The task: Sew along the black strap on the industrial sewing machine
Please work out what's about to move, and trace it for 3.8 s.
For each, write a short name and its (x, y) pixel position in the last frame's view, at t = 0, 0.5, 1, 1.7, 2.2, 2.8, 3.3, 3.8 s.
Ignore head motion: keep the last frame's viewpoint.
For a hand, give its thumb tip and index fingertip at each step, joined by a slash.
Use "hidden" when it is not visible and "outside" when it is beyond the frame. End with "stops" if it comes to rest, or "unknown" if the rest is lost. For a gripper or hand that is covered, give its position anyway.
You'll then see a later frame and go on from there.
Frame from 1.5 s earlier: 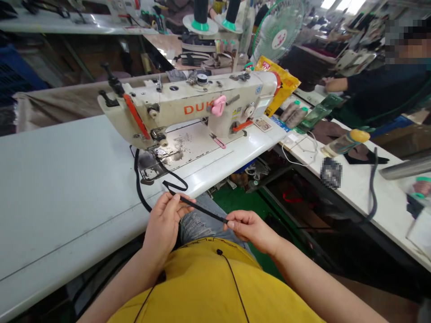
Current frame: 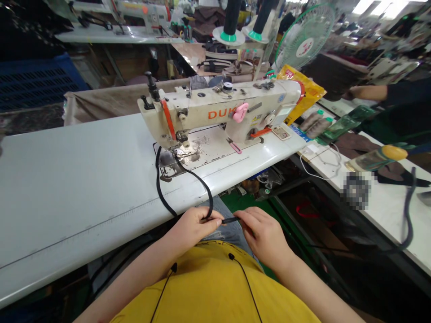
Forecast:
left hand: (221, 221)/(224, 226) (220, 225)/(222, 231) (219, 223)/(221, 225) (222, 223)/(219, 227) (224, 230)/(224, 223) stops
right hand: (244, 222)/(233, 218) (226, 226)/(232, 238) (230, 221)/(227, 225) (228, 222)/(229, 228) (226, 226)/(228, 220) (228, 223)/(230, 226) (230, 225)/(229, 228) (225, 226)/(229, 233)

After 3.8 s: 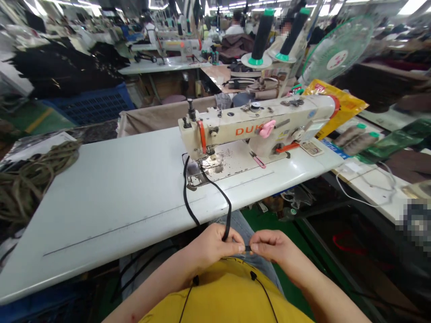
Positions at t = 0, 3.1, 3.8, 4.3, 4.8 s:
long black strap: (227, 199) hidden hidden (213, 194) (213, 196)

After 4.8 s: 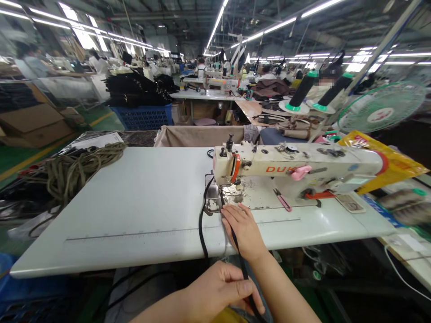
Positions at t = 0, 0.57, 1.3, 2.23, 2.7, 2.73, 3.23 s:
long black strap: (231, 230) (230, 226) (230, 224) (226, 214) (222, 206) (224, 204) (220, 202)
left hand: (256, 285)/(262, 307) (255, 283)/(261, 306) (253, 281)/(261, 302) (177, 251)/(196, 228) unknown

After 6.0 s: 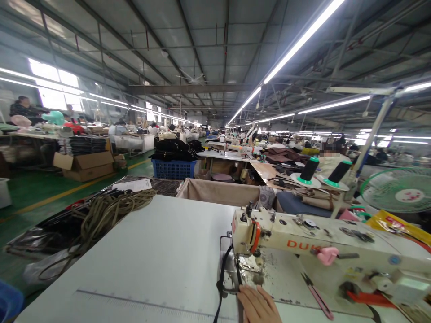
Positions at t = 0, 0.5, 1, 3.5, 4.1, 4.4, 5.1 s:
long black strap: (238, 274) (238, 276) (246, 311) outside outside outside outside
right hand: (253, 308)/(238, 295) (248, 307)/(236, 295) (243, 307)/(234, 295) (236, 313)/(237, 309) (240, 309)/(236, 298) stops

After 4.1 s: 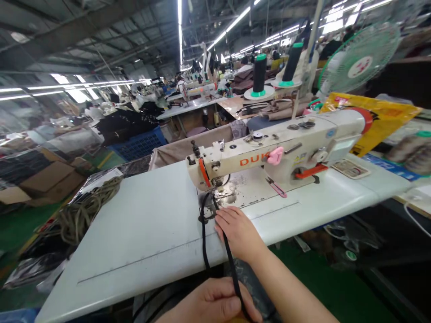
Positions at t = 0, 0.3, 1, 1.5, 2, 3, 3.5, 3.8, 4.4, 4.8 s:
long black strap: (225, 240) (223, 235) (221, 232) (204, 203) (164, 214) (193, 204) (186, 222) (183, 232) (218, 242) (223, 239)
left hand: (241, 304)/(258, 317) (233, 284)/(248, 289) (236, 301)/(246, 301) (205, 228)/(199, 223) (153, 241)/(151, 245) (193, 226)/(191, 221) (180, 260)/(181, 264) (178, 282)/(185, 285) (187, 280)/(185, 293) (198, 275)/(194, 290)
right hand: (216, 225)/(213, 220) (215, 224)/(212, 219) (215, 225)/(212, 220) (214, 226)/(211, 220) (214, 226)/(211, 220) (213, 226)/(210, 220) (216, 224)/(210, 218) (208, 241)/(196, 235) (232, 278)/(240, 292) (238, 274)/(249, 289)

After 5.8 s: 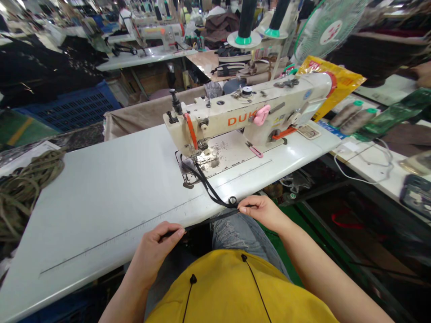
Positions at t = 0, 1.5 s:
left hand: (183, 229)/(182, 235) (202, 249)/(205, 240)

